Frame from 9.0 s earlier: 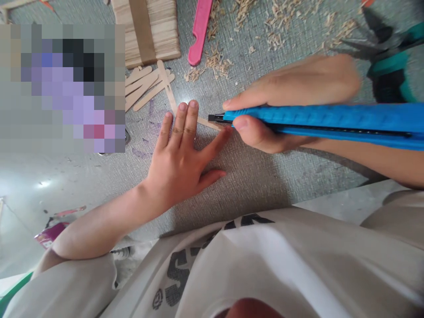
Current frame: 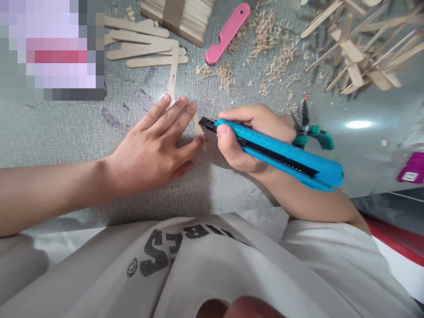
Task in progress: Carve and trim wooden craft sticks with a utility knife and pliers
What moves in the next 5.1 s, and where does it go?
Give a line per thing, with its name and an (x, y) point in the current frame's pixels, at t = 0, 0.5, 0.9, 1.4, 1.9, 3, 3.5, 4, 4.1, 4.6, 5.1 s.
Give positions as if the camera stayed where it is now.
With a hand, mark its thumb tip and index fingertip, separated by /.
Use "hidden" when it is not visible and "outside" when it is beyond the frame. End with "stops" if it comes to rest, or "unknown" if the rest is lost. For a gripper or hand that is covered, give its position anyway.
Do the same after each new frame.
blue utility knife: (272, 152) (271, 153) (260, 162) (247, 174) (240, 179) (249, 180) (356, 167) (276, 179) (271, 179) (266, 175) (259, 179)
wooden craft stick: (198, 126) (198, 126) (199, 132) (199, 128) (199, 127) (198, 129) (200, 132) (193, 145) stops
left hand: (191, 161)/(201, 141) (188, 159)/(202, 138) (190, 183)/(210, 146) (183, 184)/(206, 144) (184, 181)/(205, 146) (184, 179)/(207, 146) (186, 170)/(198, 154) (195, 150)/(193, 129) (192, 149)/(193, 129) (190, 156)/(203, 132) (190, 154)/(206, 133)

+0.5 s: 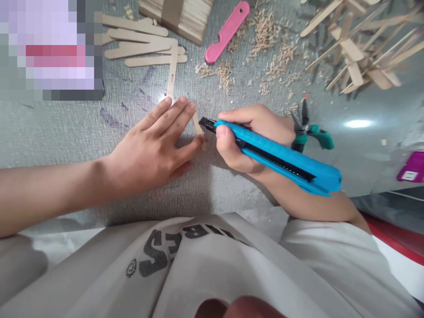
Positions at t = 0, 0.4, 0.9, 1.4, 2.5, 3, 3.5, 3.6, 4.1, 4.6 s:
blue utility knife: (270, 153) (260, 162) (246, 174) (239, 179) (248, 180) (355, 166) (276, 179) (270, 179) (265, 175) (258, 179)
wooden craft stick: (197, 125) (199, 132) (199, 128) (198, 127) (198, 129) (199, 132) (192, 144) (192, 144) (191, 147) (191, 147)
left hand: (188, 159)/(201, 138) (190, 183)/(209, 146) (182, 184)/(206, 144) (184, 181)/(205, 146) (184, 179)/(207, 146) (186, 170)/(197, 154) (195, 150)/(193, 129) (191, 149)/(192, 129) (190, 156)/(202, 132) (190, 154)/(206, 133)

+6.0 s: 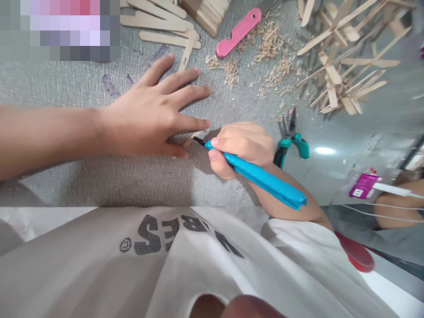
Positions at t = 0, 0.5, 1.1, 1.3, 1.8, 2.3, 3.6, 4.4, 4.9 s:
blue utility knife: (253, 174) (255, 170) (255, 169) (245, 181) (246, 179) (250, 183) (243, 177) stops
right hand: (210, 153)/(213, 153) (210, 149)/(214, 153) (207, 148)/(215, 157) (205, 151)/(212, 160) (205, 149)/(212, 156) (212, 158)/(211, 160) (203, 154)/(204, 157) (202, 154)/(203, 156) (199, 152)/(203, 160)

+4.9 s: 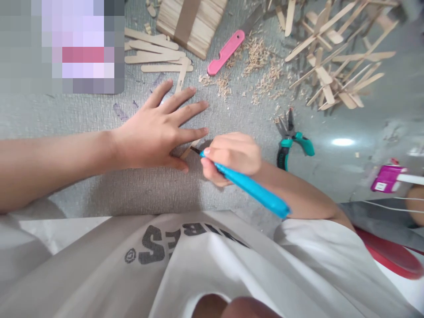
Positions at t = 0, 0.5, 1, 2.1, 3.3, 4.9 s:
blue utility knife: (242, 181) (245, 180) (247, 177) (260, 184) (241, 186) hidden
right hand: (200, 161)/(205, 168) (202, 156)/(209, 167) (200, 156)/(208, 167) (215, 161)/(216, 163) (197, 165)/(202, 161) unknown

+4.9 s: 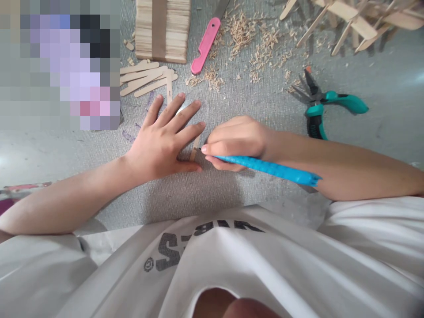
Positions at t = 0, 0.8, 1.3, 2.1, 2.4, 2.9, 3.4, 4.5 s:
blue utility knife: hidden (268, 160) (270, 145) (277, 138) (263, 142) (272, 137) (275, 73) (220, 124)
wooden craft stick: (195, 149) (195, 148) (195, 148) (194, 148) (191, 145) (193, 135) (192, 100) (173, 107)
left hand: (200, 167)/(204, 130) (198, 171)/(203, 129) (199, 168)/(203, 130) (200, 170)/(202, 130) (204, 161)/(195, 126) (179, 129)/(179, 131) (172, 116)/(178, 117) (184, 119)/(176, 135)

